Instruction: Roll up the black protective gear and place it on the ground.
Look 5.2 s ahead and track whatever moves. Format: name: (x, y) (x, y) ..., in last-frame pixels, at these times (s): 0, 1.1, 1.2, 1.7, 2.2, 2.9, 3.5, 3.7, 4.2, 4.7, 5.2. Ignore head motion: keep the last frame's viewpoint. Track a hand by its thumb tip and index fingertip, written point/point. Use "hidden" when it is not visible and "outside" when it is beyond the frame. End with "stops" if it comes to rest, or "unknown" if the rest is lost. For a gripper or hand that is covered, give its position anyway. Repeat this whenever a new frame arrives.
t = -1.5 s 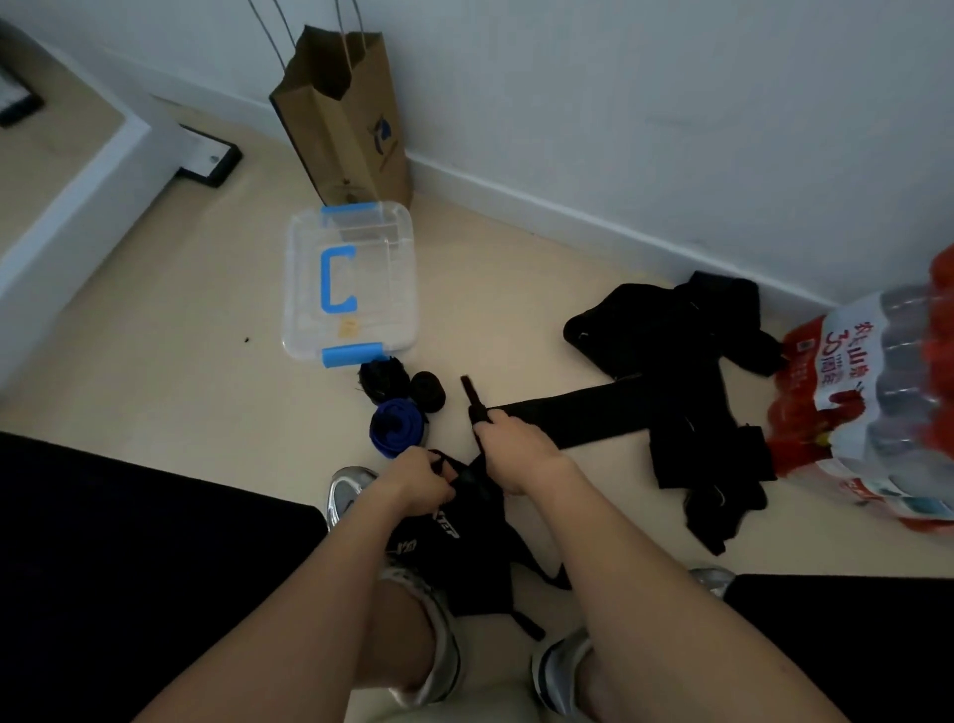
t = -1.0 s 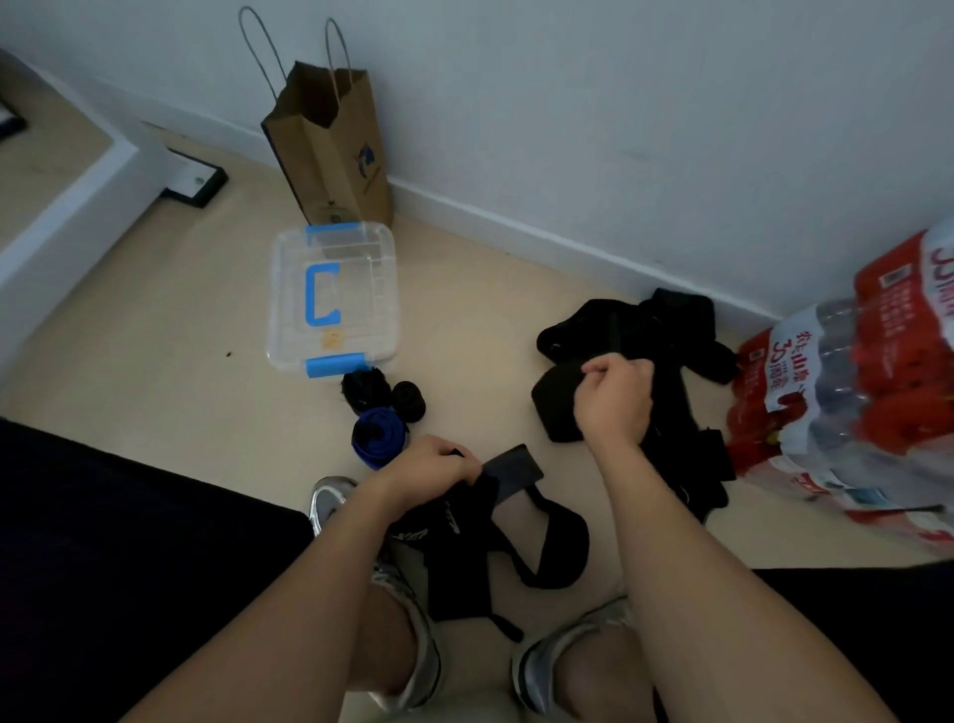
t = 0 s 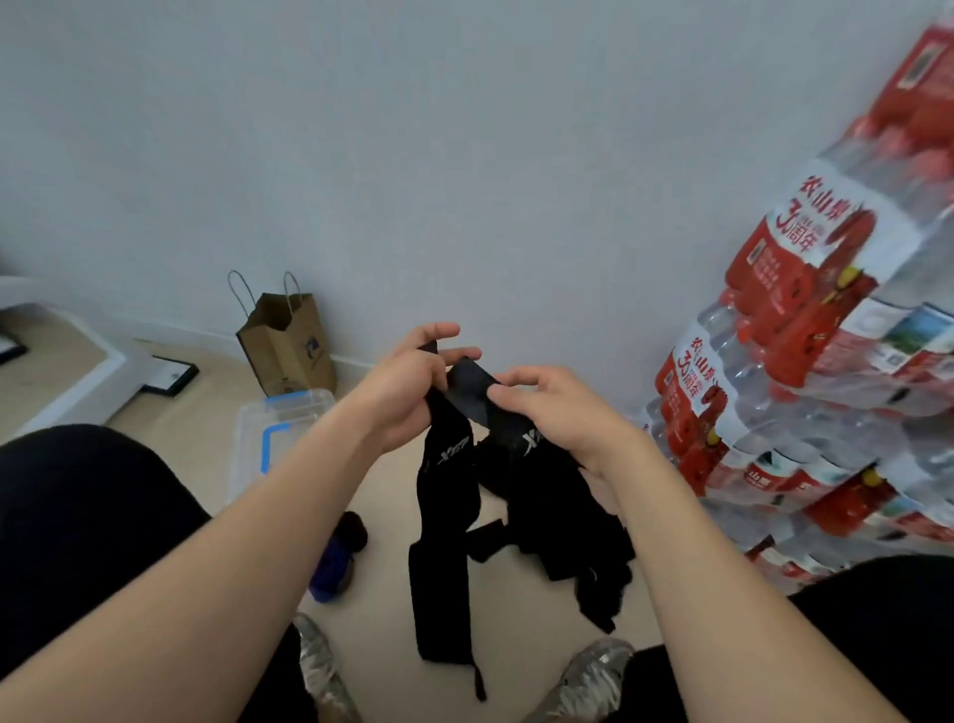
black XTEP wrist wraps: (455, 477) (433, 297) (433, 307) (458, 309) (428, 290) (457, 299) (444, 298) (445, 325) (461, 315) (463, 325) (509, 334)
left hand: (431, 395)/(458, 345) (444, 217)/(454, 248) (429, 243)/(441, 252) (409, 214)/(419, 255) (385, 224)/(393, 227) (420, 255)/(431, 214) (430, 212)/(439, 213) (419, 224)/(426, 226) (390, 255)/(429, 236) (423, 265)/(454, 258) (427, 372)/(434, 383)
right hand: (489, 394)/(483, 404) (446, 199)/(436, 214) (450, 192)/(446, 204) (442, 219)/(435, 239) (437, 278)/(438, 299) (455, 253)/(447, 264) (430, 261)/(461, 244) (423, 277)/(427, 291) (442, 237)/(432, 255) (439, 235)/(435, 267) (496, 236)/(480, 258)

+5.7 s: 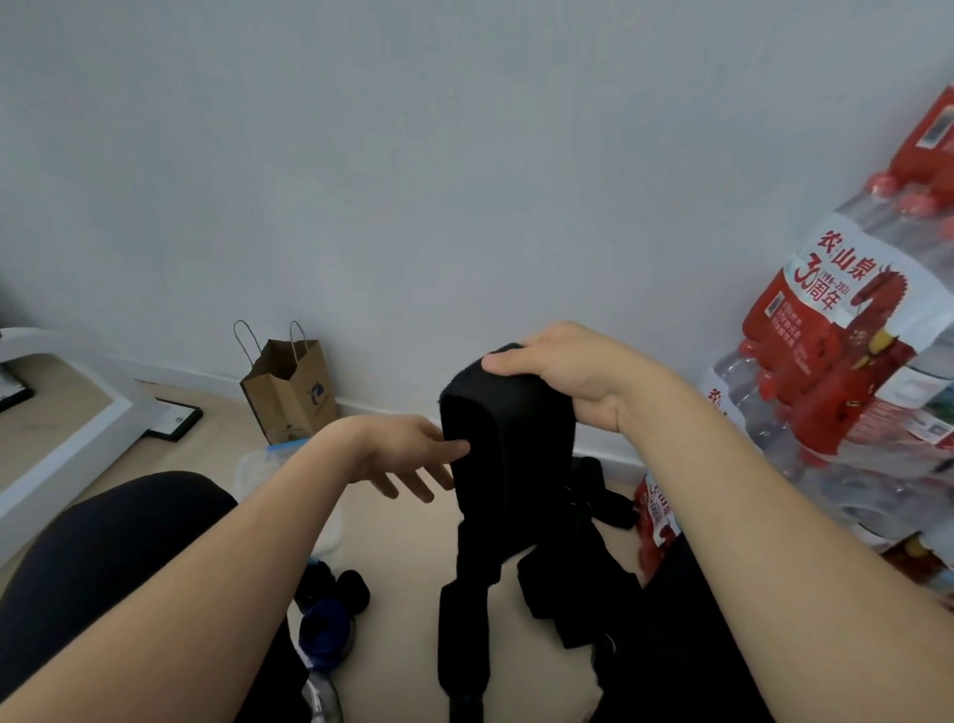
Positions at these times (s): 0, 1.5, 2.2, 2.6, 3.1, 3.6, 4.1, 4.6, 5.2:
black XTEP wrist wraps: (507, 455) (449, 381) (446, 368) (442, 376) (444, 375) (444, 373) (444, 375) (434, 368) (437, 369)
left hand: (470, 446)/(461, 465) (425, 281)/(443, 274) (427, 275)/(441, 265) (426, 295)/(431, 290) (430, 283)/(429, 289) (428, 280)/(439, 282) (431, 305)/(443, 294) (432, 298)/(438, 287) (432, 295)/(430, 286)
right hand: (485, 369)/(488, 379) (464, 265)/(459, 275) (456, 281)/(451, 260) (449, 296)/(457, 291) (450, 295)/(455, 289) (446, 298)/(447, 277) (450, 308)/(458, 289) (447, 293)/(449, 279) (448, 283)/(438, 287)

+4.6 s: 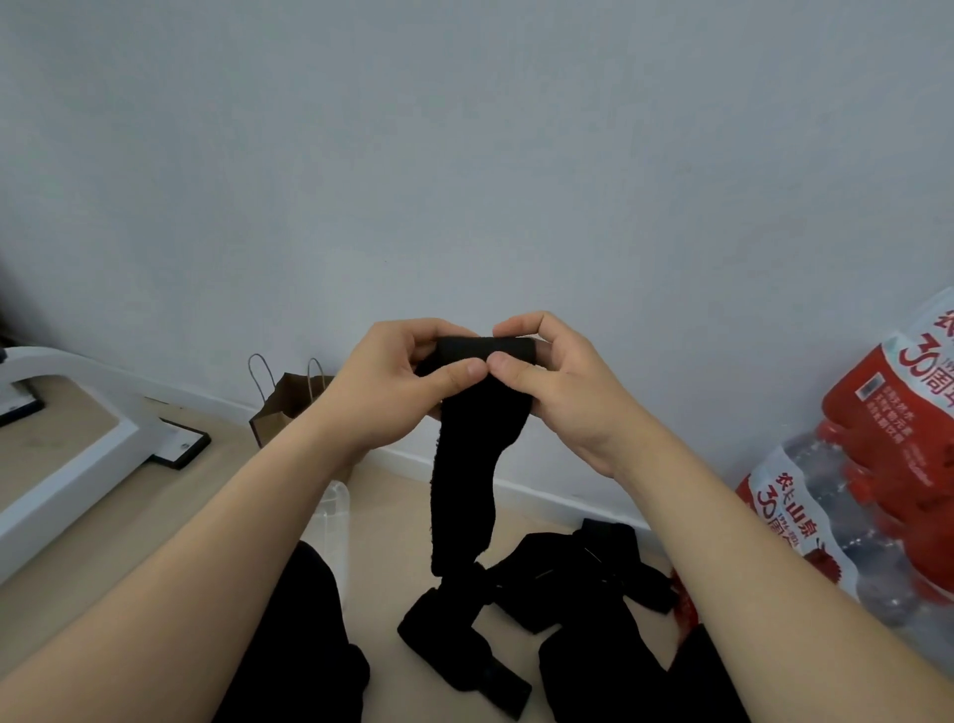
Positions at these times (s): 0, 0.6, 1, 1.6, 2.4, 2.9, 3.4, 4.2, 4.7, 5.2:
black XTEP wrist wraps: (471, 447) (475, 448) (470, 442) (489, 444) (481, 436) (490, 437) (482, 430) (476, 425) (473, 436) (455, 398)
left hand: (474, 365)/(481, 351) (474, 362)/(472, 350) (471, 351)/(474, 333) (477, 358)/(483, 354) (470, 359)/(474, 330) (473, 380)/(460, 360) (483, 375)/(468, 346) (474, 359)/(482, 340) (474, 366)/(480, 330) (455, 343)/(451, 310)
right hand: (492, 359)/(495, 341) (494, 347)/(481, 349) (498, 346)/(482, 335) (500, 358)/(494, 335) (489, 367)/(482, 330) (508, 328)/(483, 365) (515, 325)/(473, 346) (510, 326)/(487, 356) (508, 337)/(493, 346) (490, 420)/(501, 380)

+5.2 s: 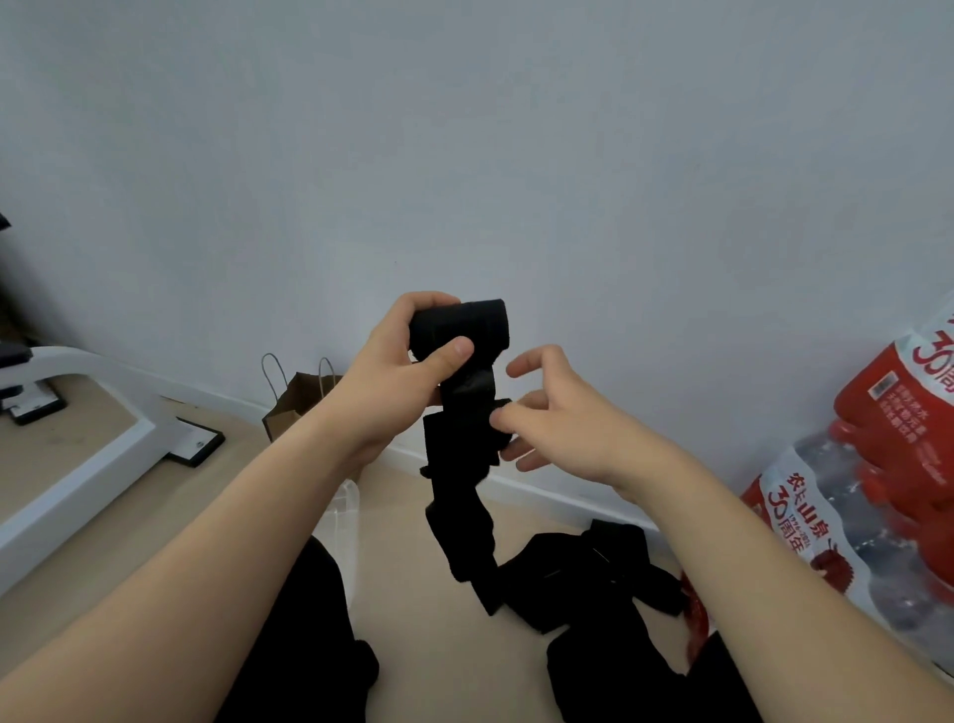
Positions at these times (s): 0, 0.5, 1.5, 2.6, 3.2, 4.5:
black XTEP wrist wraps: (462, 395) (464, 408) (479, 414) (488, 407) (485, 413) (502, 421)
left hand: (462, 341)/(458, 308) (456, 329)/(454, 305) (482, 315)/(489, 332) (492, 342)/(500, 344) (484, 366)/(492, 332) (504, 375)/(483, 343)
right hand: (497, 416)/(508, 377) (491, 430)/(475, 367) (487, 379)/(510, 330) (527, 321)/(510, 337) (524, 345)/(495, 336) (526, 338)/(483, 372)

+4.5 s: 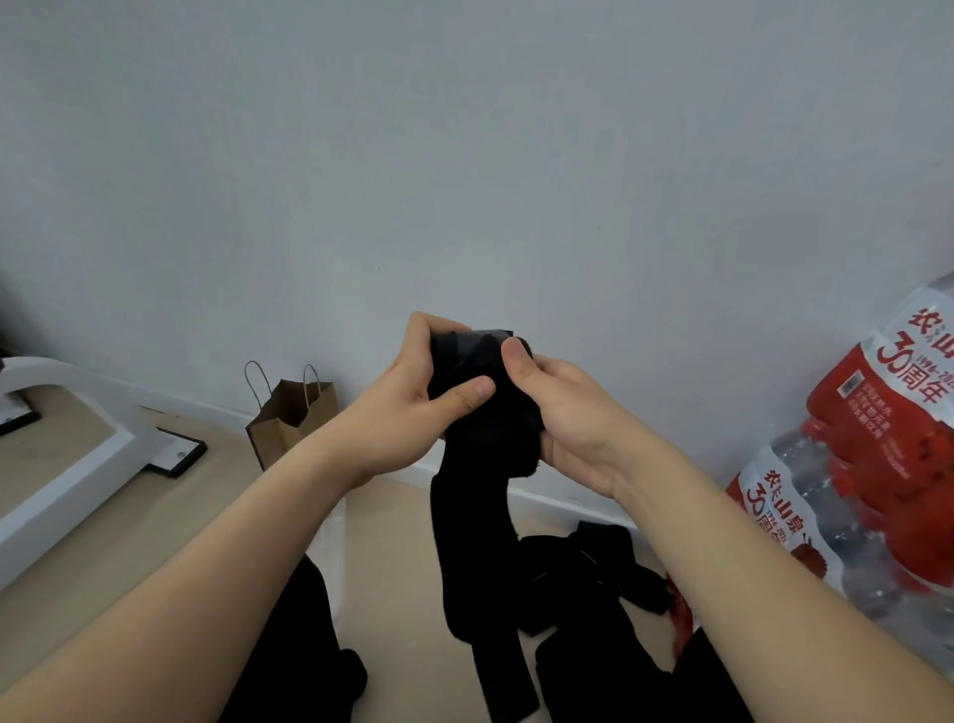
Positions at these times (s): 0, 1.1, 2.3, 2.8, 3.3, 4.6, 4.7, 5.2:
black XTEP wrist wraps: (486, 425) (489, 413) (516, 485) (521, 439) (488, 425) (499, 396) (497, 388) (493, 389)
left hand: (487, 379)/(466, 349) (457, 377)/(480, 325) (456, 509)/(499, 425) (472, 435)/(482, 326) (460, 370)/(447, 311) (507, 423)/(487, 329) (512, 420)/(491, 331) (507, 398)/(490, 370)
right hand: (508, 343)/(467, 376) (497, 342)/(475, 350) (486, 437)/(493, 461) (485, 377)/(491, 392) (488, 393)/(498, 345) (503, 352)/(473, 373) (506, 342)/(484, 349) (504, 349)/(495, 367)

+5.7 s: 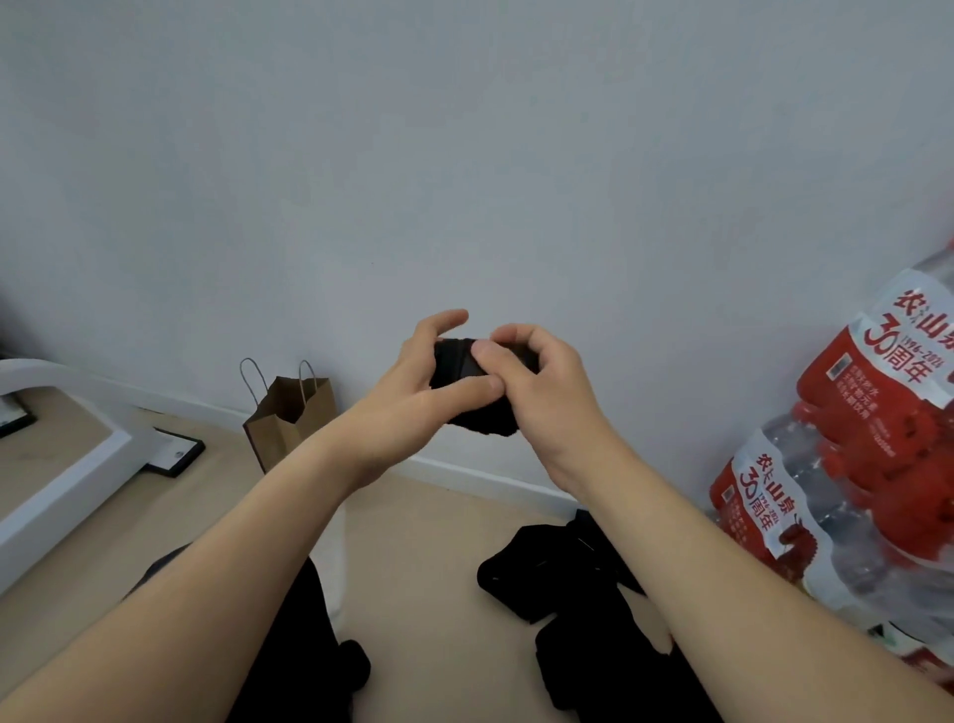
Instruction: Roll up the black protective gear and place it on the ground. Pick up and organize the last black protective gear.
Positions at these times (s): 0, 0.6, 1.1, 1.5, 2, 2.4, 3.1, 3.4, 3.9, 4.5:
black XTEP wrist wraps: (483, 383) (452, 571) (386, 711) (411, 697) (392, 696) (377, 696) stops
left hand: (501, 382)/(473, 316) (439, 604)/(476, 538) outside/(397, 666) (392, 714)/(419, 666) (405, 704)/(392, 678) (513, 710)/(517, 710) outside outside outside outside
right hand: (484, 341)/(486, 347) (494, 557)/(484, 541) (564, 711)/outside outside outside (611, 704)/outside outside outside outside outside

